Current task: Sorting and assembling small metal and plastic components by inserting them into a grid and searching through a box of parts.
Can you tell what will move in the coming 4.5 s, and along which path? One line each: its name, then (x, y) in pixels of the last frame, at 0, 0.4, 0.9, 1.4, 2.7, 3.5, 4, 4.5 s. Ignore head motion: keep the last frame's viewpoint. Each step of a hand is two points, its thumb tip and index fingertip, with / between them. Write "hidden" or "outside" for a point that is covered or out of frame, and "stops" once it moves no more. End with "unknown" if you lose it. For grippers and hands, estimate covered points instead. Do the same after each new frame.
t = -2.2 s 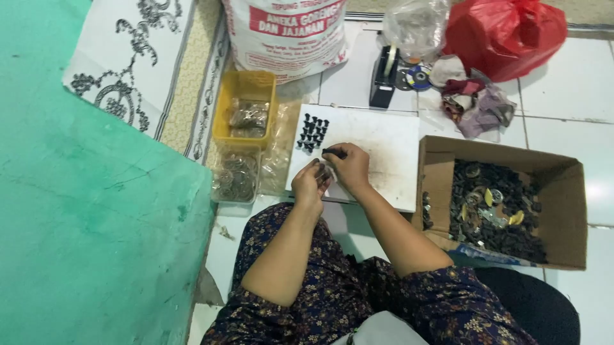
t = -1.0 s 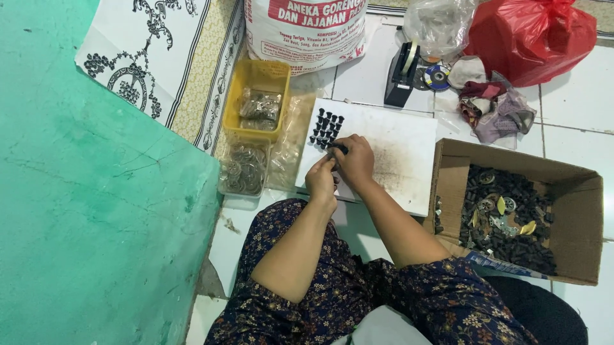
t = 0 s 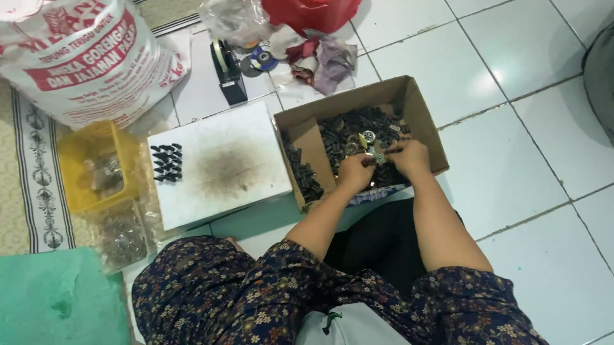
small black plastic part: hidden hidden hidden hidden (325, 151) (264, 178) (270, 178) (274, 177)
left hand: (372, 168)/(372, 161) (362, 171)/(365, 164) (357, 164)/(356, 159) (348, 165)/(348, 157) (318, 152)/(314, 149) (267, 178)/(266, 172) (268, 179)/(269, 174) (271, 179)/(271, 175)
right hand: (389, 158)/(389, 152) (386, 160)/(383, 159) (379, 160)/(378, 155) (375, 162)/(378, 158) (334, 144)/(336, 138) (267, 172)/(264, 168) (273, 176)/(273, 170) (272, 174)/(275, 169)

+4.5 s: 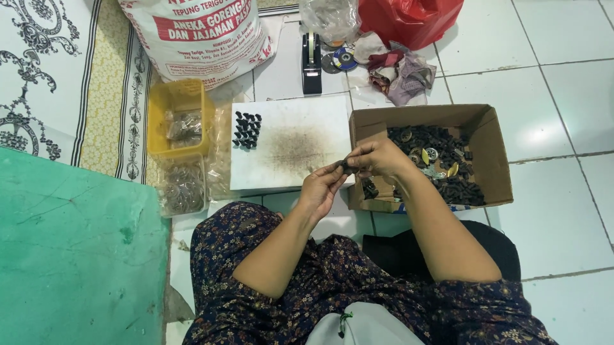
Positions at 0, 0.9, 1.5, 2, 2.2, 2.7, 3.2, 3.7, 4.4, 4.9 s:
small black plastic part: (346, 167) (289, 154) (263, 123) (261, 119) (265, 131) stops
left hand: (340, 169)/(339, 166) (289, 156)/(290, 153) (272, 145)/(272, 143) (270, 138)/(268, 134) (270, 138)/(268, 134) (327, 135)/(325, 129) (427, 175)/(427, 167) (415, 179)/(420, 173) (410, 168)/(406, 161) (408, 169)/(403, 162)
right hand: (347, 164)/(349, 160) (295, 157)/(297, 148) (272, 127)/(272, 122) (272, 125)/(272, 120) (272, 125)/(273, 120) (330, 130)/(329, 123) (438, 172)/(440, 167) (444, 186)/(442, 189) (428, 188)/(432, 187) (422, 193)/(422, 188)

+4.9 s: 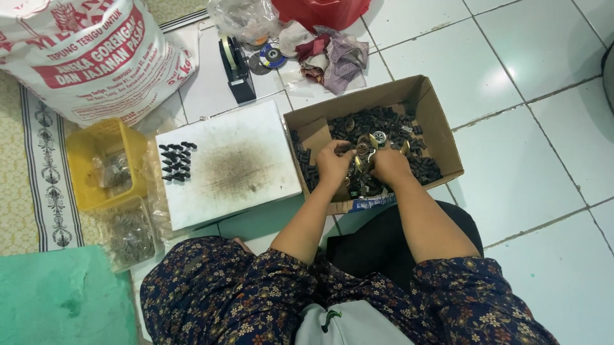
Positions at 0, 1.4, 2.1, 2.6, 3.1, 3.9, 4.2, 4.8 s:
small black plastic part: (353, 151) (251, 178) (234, 177) (212, 180) (215, 182) (191, 169) (187, 161) (186, 158)
left hand: (352, 152)/(347, 146) (258, 183)/(253, 175) (244, 183)/(238, 175) (220, 185)/(214, 178) (223, 185)/(218, 179) (202, 186)/(201, 183) (202, 181)/(202, 177) (201, 179)/(200, 175)
right hand: (376, 172)/(376, 166) (264, 173)/(262, 168) (243, 174)/(247, 169) (221, 177)/(225, 170) (223, 178)/(226, 173) (202, 170)/(198, 162) (200, 162)/(196, 156) (202, 160)/(198, 153)

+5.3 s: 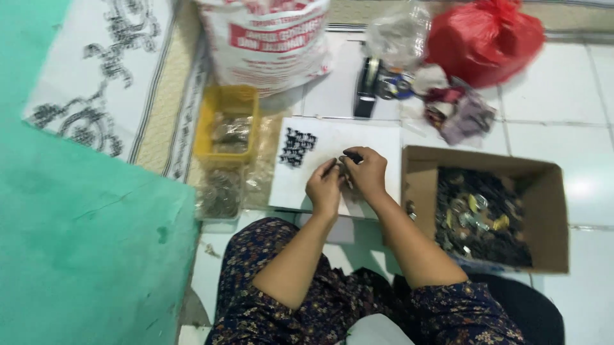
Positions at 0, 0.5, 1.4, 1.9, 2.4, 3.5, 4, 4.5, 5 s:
small black plastic part: hidden hidden hidden (449, 214) (459, 214) (452, 212) (459, 204) (445, 203) (441, 202)
left hand: (338, 168)/(333, 160) (456, 208)/(455, 199) (448, 221)/(454, 215) (446, 217)/(447, 209) (458, 221)/(458, 209) (449, 217)/(451, 209) (460, 208)/(454, 199) (451, 208)/(440, 198) (446, 208)/(436, 199)
right hand: (347, 161)/(347, 154) (472, 207)/(475, 199) (499, 233)/(495, 237) (479, 225)/(478, 219) (462, 220)/(464, 211) (479, 226)/(480, 224) (463, 211)/(465, 205) (460, 226)/(463, 220) (473, 224)/(473, 217)

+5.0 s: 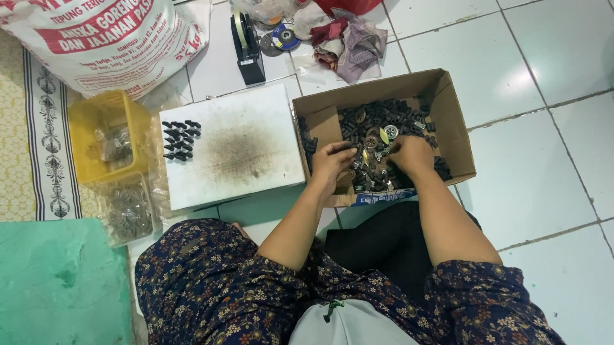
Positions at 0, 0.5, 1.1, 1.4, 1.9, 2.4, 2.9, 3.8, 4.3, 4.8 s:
small black plastic part: (352, 147) (352, 146) (292, 170) (274, 174) (277, 170) (283, 170) (289, 171) (264, 163) (233, 162) (238, 159)
left hand: (356, 151)/(349, 145) (357, 150)/(350, 143) (287, 175)/(287, 165) (269, 177)/(268, 170) (276, 171)/(274, 163) (280, 170)/(279, 165) (285, 173)/(284, 167) (258, 166)/(260, 163) (230, 168)/(231, 164) (238, 164)/(237, 157)
right hand: (393, 157)/(393, 150) (380, 158)/(384, 152) (343, 152)/(349, 144) (287, 168)/(292, 155) (279, 166)/(278, 154) (283, 166)/(280, 156) (290, 169)/(290, 159) (261, 167)/(266, 153) (235, 160)/(235, 157) (235, 153)/(239, 146)

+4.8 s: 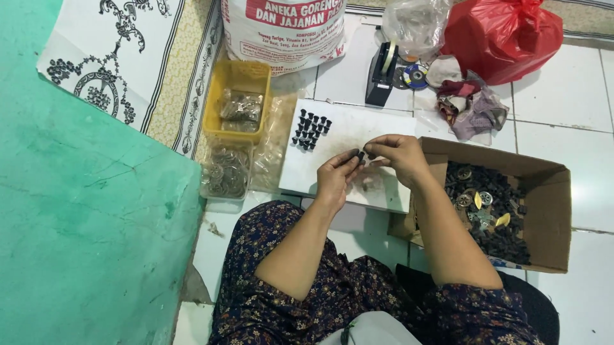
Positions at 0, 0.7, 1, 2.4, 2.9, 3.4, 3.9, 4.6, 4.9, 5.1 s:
small black plastic part: (361, 155) (362, 160) (361, 161) (364, 164) (347, 158) (326, 145) (324, 132) stops
left hand: (358, 159)/(355, 152) (357, 162)/(355, 158) (358, 162)/(355, 158) (362, 163)/(356, 159) (347, 159)/(343, 156) (321, 155)/(317, 152) (322, 149)/(318, 145) (325, 152)/(319, 146) (355, 159)/(348, 152) (404, 174)/(401, 167)
right hand: (367, 150)/(369, 145) (367, 156)/(368, 149) (365, 161)/(367, 155) (365, 165)/(367, 161) (352, 162)/(353, 155) (328, 149)/(329, 141) (328, 137)/(328, 131) (331, 140)/(332, 133) (358, 157)/(357, 148) (411, 174)/(410, 167)

